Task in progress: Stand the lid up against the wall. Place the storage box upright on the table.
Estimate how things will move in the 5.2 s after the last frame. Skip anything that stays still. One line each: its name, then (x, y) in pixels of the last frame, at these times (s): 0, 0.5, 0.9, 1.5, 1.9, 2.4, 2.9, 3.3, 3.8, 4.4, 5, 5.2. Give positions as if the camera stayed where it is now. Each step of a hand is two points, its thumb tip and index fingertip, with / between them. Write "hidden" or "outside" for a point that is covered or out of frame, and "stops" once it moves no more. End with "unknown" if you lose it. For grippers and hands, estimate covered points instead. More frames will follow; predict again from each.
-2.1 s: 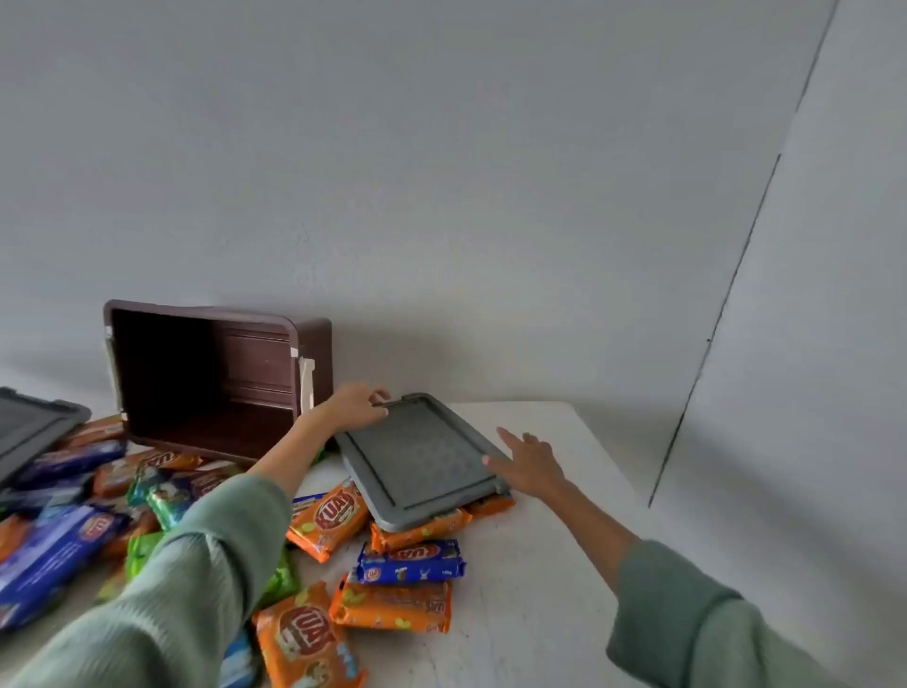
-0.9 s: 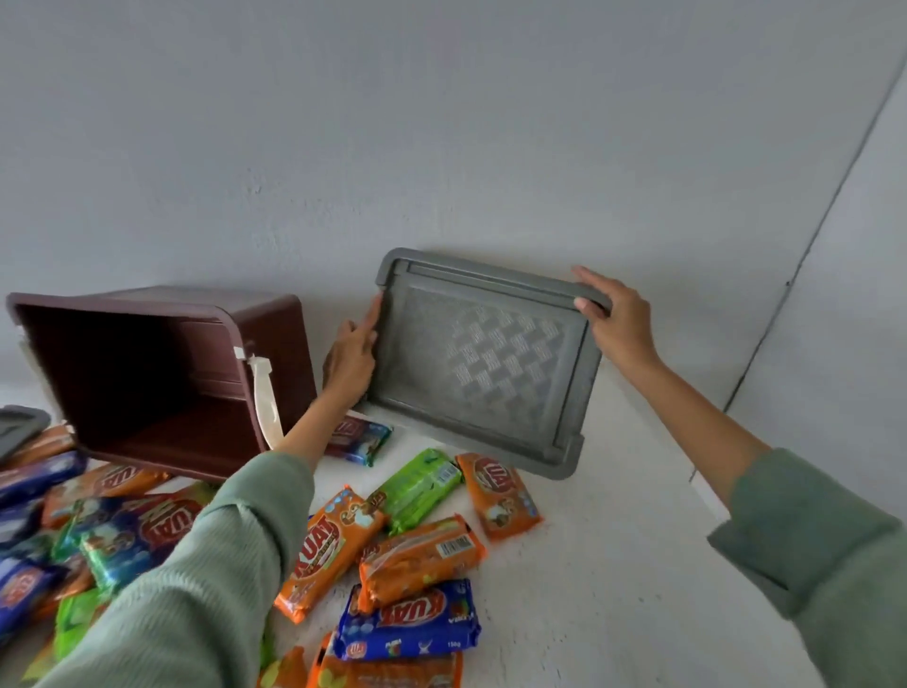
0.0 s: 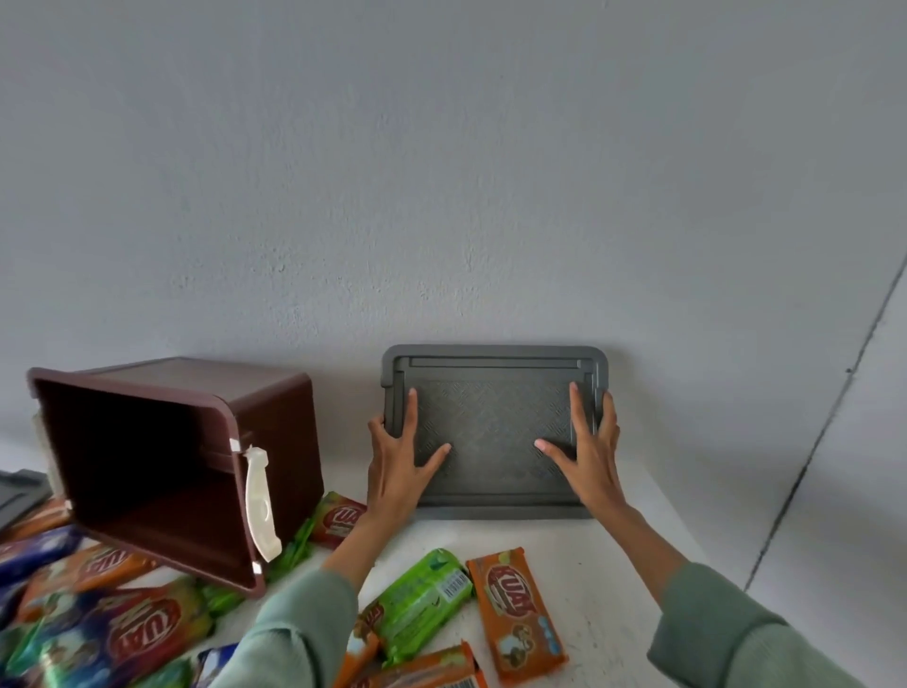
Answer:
brown storage box: (177, 468) (177, 468) (177, 468) (177, 468) (164, 469) (195, 454) (425, 611) outside outside outside outside outside
left hand: (448, 442)/(402, 385) (456, 446)/(417, 386) (334, 380)/(336, 328) outside (66, 428)/(17, 383) (38, 402)/outside (181, 583)/(153, 463) outside/(314, 667) outside outside/(323, 669) outside outside/(330, 655)
right hand: (536, 441)/(582, 385) (545, 422)/(573, 394) (402, 409)/(430, 351) (107, 440)/(164, 360) (204, 475)/(219, 417) (288, 436)/(328, 372) (599, 573)/(645, 452) outside/(869, 645) outside outside/(769, 667) outside/(796, 662) outside/(760, 619)

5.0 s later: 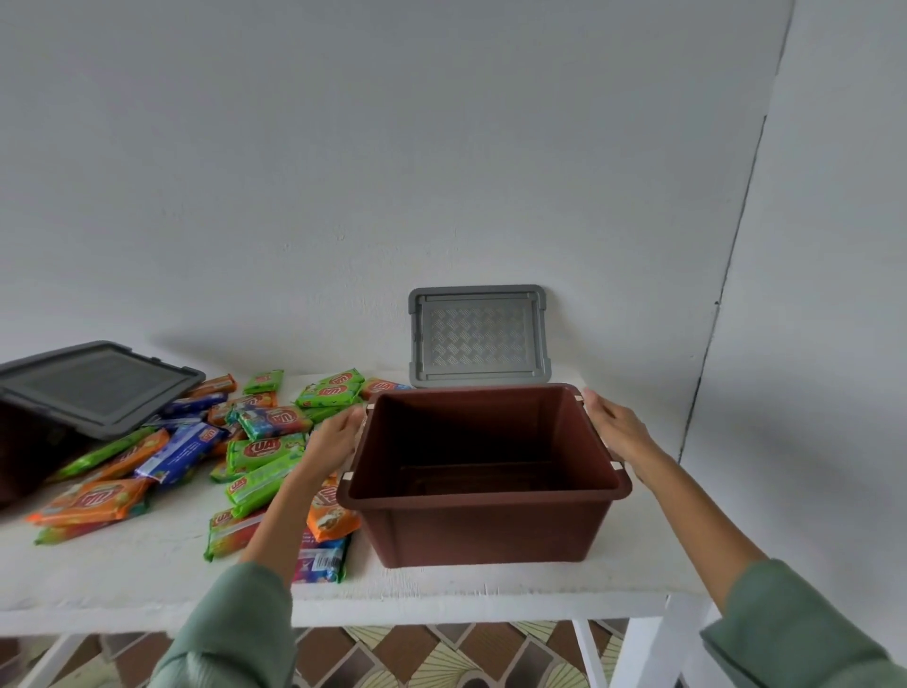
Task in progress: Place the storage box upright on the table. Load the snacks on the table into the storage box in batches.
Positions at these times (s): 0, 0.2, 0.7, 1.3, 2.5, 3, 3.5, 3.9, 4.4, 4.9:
blue snack packet: (180, 452) (180, 452) (180, 452) (180, 452) (265, 338) (448, 438) (457, 474) (460, 472) (439, 470) (439, 470)
green snack packet: (266, 482) (266, 482) (266, 482) (266, 482) (362, 339) (527, 439) (512, 482) (515, 481) (538, 479) (538, 479)
orange snack packet: (91, 501) (91, 501) (91, 501) (91, 501) (91, 501) (91, 501) (91, 501) (91, 501) (91, 501) (127, 503)
left hand: (361, 405)/(364, 403) (400, 411)/(382, 383) (353, 412)/(344, 381) (172, 435)/(167, 412) (281, 372)/(282, 310) (446, 465)/(472, 415) (448, 474)/(468, 450) (459, 491)/(464, 451) (335, 363)/(340, 357) (137, 502)/(136, 475)
right hand: (585, 391)/(582, 385) (551, 393)/(566, 367) (515, 395)/(530, 354) (221, 447)/(248, 405) (336, 362)/(343, 306) (509, 458)/(499, 408) (504, 474)/(500, 451) (510, 466)/(501, 447) (370, 380)/(369, 363) (224, 453)/(239, 402)

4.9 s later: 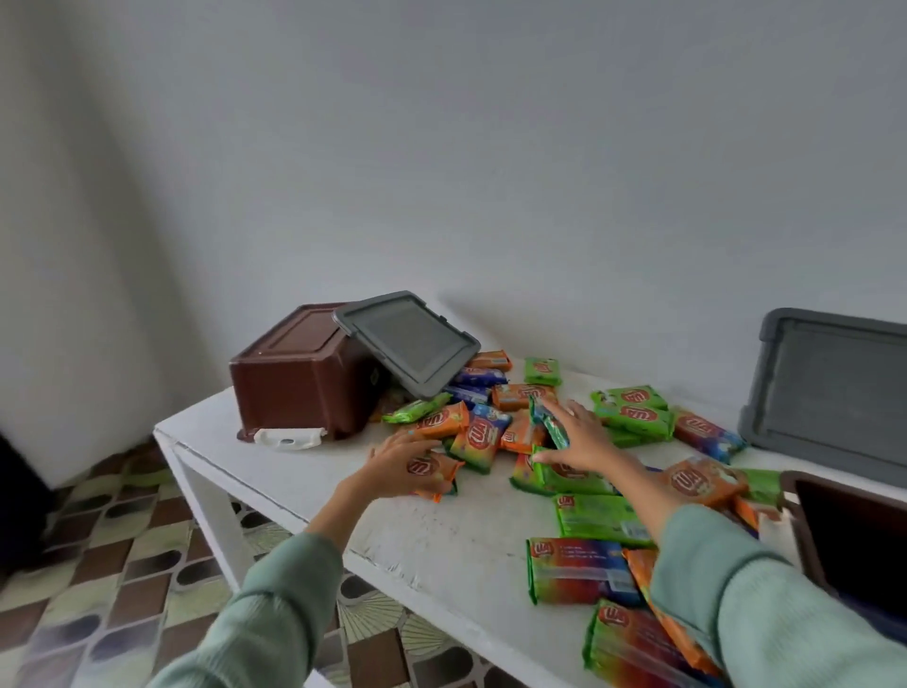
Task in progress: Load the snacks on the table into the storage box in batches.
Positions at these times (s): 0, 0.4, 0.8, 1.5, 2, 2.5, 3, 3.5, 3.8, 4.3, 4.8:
orange snack packet: (429, 470) (430, 461) (425, 462) (906, 531) outside outside (906, 627) (890, 612) stops
rainbow snack packet: (553, 423) (556, 423) (560, 426) outside outside outside outside outside outside outside hidden
orange snack packet: (445, 420) (445, 420) (445, 420) (445, 420) (445, 420) (445, 420) (449, 419) (452, 418) (445, 434) (445, 438) (564, 381)
green snack packet: (571, 475) (571, 475) (571, 475) (571, 475) (571, 475) (571, 475) (571, 475) (567, 466) (569, 472) (569, 471) (695, 403)
left hand: (462, 491)/(445, 447) (460, 473)/(440, 435) (449, 485)/(441, 439) outside outside outside (527, 403)/(530, 379) (465, 435)/(463, 395) (468, 454)/(475, 407) (457, 462)/(469, 409) (589, 420)/(587, 356)
right hand: (530, 457)/(543, 399) (554, 437)/(567, 440) (568, 464)/(593, 432) outside outside outside (613, 431)/(604, 389) (554, 494)/(536, 438) (558, 487)/(535, 437) (545, 496)/(537, 437) (654, 427)/(654, 360)

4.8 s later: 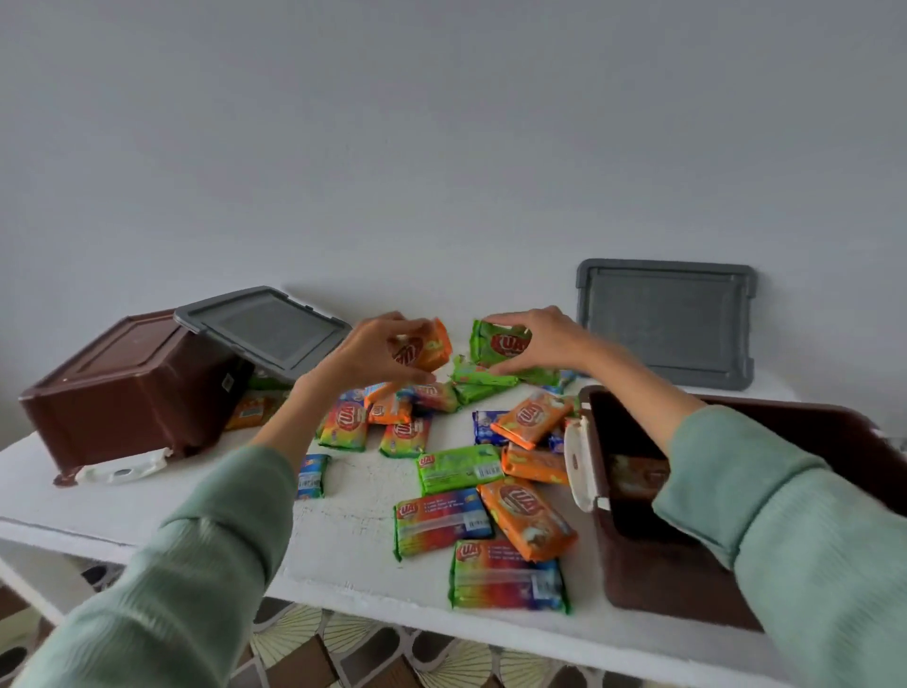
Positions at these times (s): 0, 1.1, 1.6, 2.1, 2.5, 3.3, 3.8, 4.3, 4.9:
orange snack packet: (417, 349) (662, 473) (645, 472) (645, 472) (645, 472) (645, 472) hidden hidden hidden
green snack packet: (507, 345) (798, 494) (811, 485) (811, 485) (811, 485) (811, 485) hidden hidden hidden
green snack packet: (284, 407) (284, 407) (284, 407) (297, 402) (304, 424) (622, 378) (689, 464) (687, 464) (679, 463)
rainbow snack packet: (432, 396) (432, 396) (432, 396) (418, 391) (431, 409) (721, 390) (756, 479) (744, 475) (779, 476)
left hand: (434, 378)/(429, 321) (703, 496)/(705, 450) (416, 347)/(421, 337) (315, 404)/(288, 390) (322, 426)/(305, 396) (634, 403)/(658, 349) (685, 488)/(724, 450) (681, 486)/(725, 442) (578, 376)/(591, 366)
right hand: (487, 373)/(484, 316) (754, 495)/(741, 453) (505, 372)/(496, 352) (405, 417)/(401, 364) (424, 434)/(403, 381) (707, 424)/(670, 349) (780, 521)/(734, 443) (763, 506)/(729, 435) (596, 398)/(595, 366)

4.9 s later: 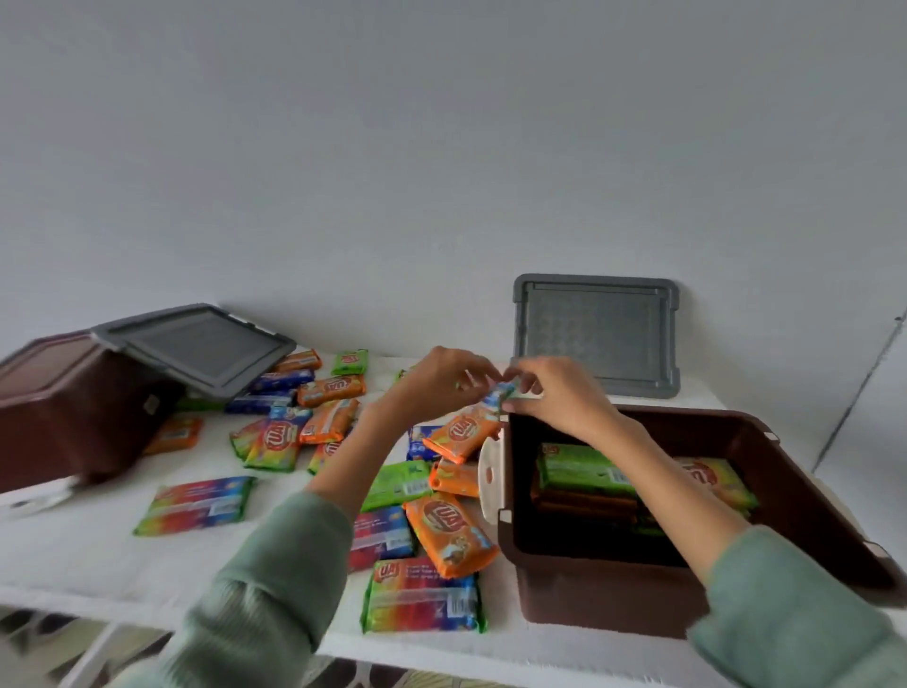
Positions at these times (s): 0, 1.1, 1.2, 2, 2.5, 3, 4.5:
rainbow snack packet: (196, 505) (216, 476) (234, 442) (608, 460) (588, 463) (577, 456) (577, 456)
rainbow snack packet: (380, 536) (316, 507) (312, 470) (684, 468) (685, 472) (693, 472) (693, 472)
green snack packet: (397, 484) (397, 484) (397, 484) (397, 484) (397, 484) (397, 484) (370, 492)
orange snack packet: (449, 533) (449, 533) (449, 533) (449, 533) (449, 533) (449, 533) (423, 520)
left hand: (484, 389)/(498, 379) (241, 486)/(216, 454) (252, 451)/(226, 412) (627, 480)/(623, 425) (583, 485)/(614, 440) (487, 394)/(493, 379) (387, 502)/(375, 461)
right hand: (500, 410)/(502, 378) (295, 538)/(292, 478) (295, 497)/(294, 434) (662, 488)/(636, 428) (669, 500)/(639, 438) (541, 414)/(535, 375) (405, 525)/(425, 486)

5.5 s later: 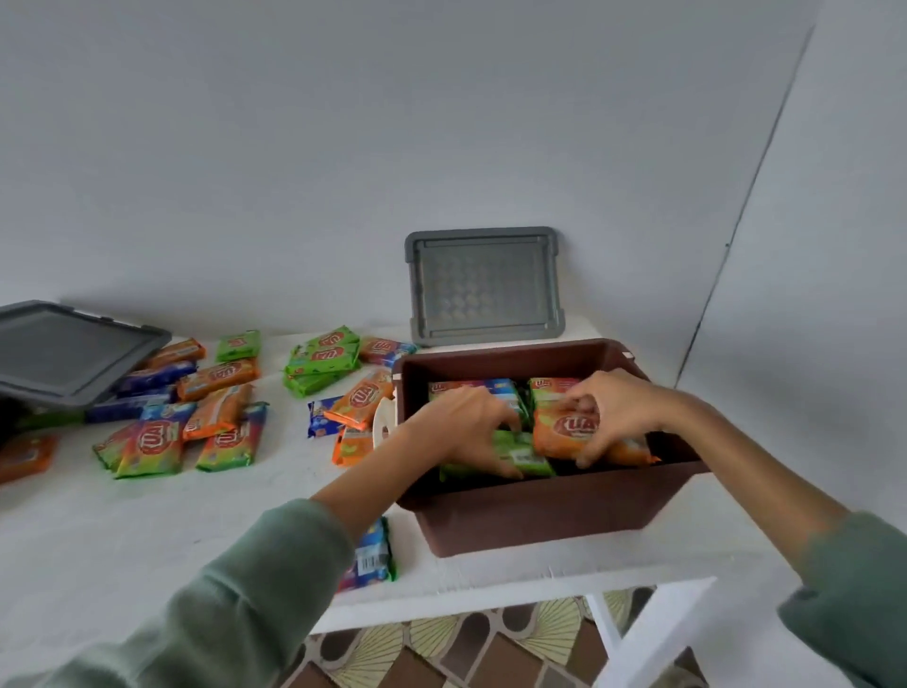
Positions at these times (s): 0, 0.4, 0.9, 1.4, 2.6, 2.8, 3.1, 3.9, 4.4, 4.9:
green snack packet: (503, 455) (507, 470) (505, 489) (505, 513) (478, 535) (478, 535) (478, 535) (478, 535) (478, 535) hidden
orange snack packet: (588, 436) (576, 465) (564, 491) (556, 512) (591, 527) (591, 527) (591, 527) (591, 527) (591, 527) hidden
green snack packet: hidden hidden (442, 358) (442, 358) (442, 358) (442, 358) (448, 364) (463, 294) (512, 429) (514, 479)
orange snack packet: hidden hidden (493, 353) (493, 353) (493, 353) (493, 353) (499, 376) (522, 295) (594, 411) (568, 474)
left hand: (523, 467)/(521, 420) (519, 463)/(511, 438) (512, 475)/(512, 442) (496, 479)/(513, 459) (473, 297)/(480, 294) (448, 353)/(447, 331) (465, 375)/(463, 348) (481, 311)/(479, 280) (523, 463)/(554, 411) (491, 537)/(507, 475)
right hand: (573, 468)/(551, 410) (570, 450)/(563, 448) (554, 465)/(541, 459) (551, 474)/(537, 472) (493, 319)/(486, 321) (478, 350)/(474, 332) (479, 393)/(468, 354) (512, 322)/(481, 281) (613, 463)/(537, 406) (620, 517)/(570, 483)

